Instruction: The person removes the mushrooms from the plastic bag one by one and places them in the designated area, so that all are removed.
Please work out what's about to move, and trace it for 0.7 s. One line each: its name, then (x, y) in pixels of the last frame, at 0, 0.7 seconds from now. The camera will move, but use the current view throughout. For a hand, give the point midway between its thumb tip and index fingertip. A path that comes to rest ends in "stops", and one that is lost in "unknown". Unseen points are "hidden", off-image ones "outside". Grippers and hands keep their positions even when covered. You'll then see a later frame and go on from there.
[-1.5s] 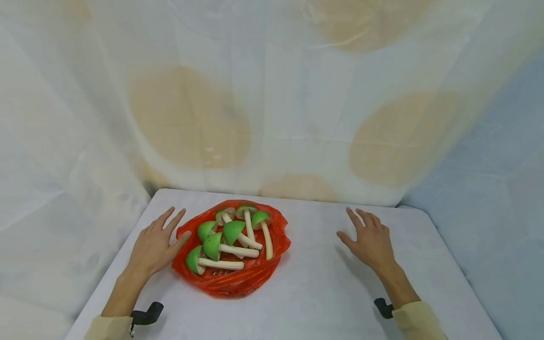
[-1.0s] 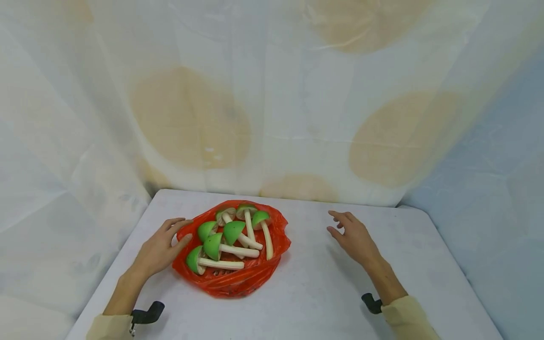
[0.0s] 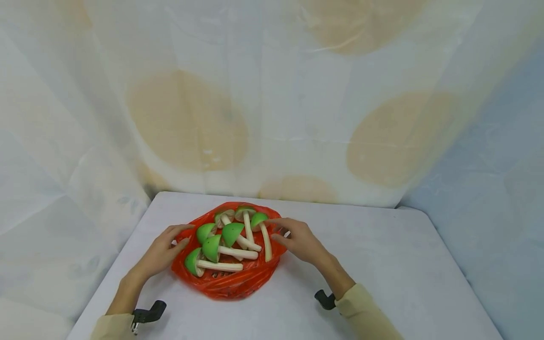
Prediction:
right hand: (270, 231) (255, 238)

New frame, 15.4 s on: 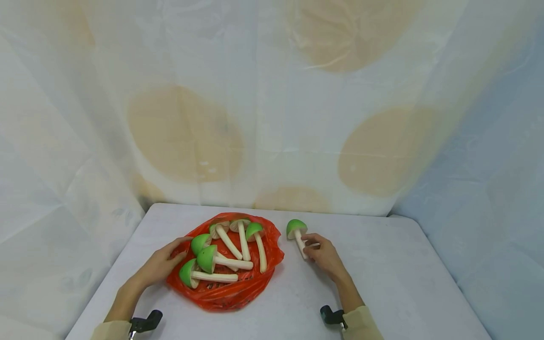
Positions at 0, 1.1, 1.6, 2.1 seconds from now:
right hand: (304, 244) (303, 234) (298, 231) (287, 230)

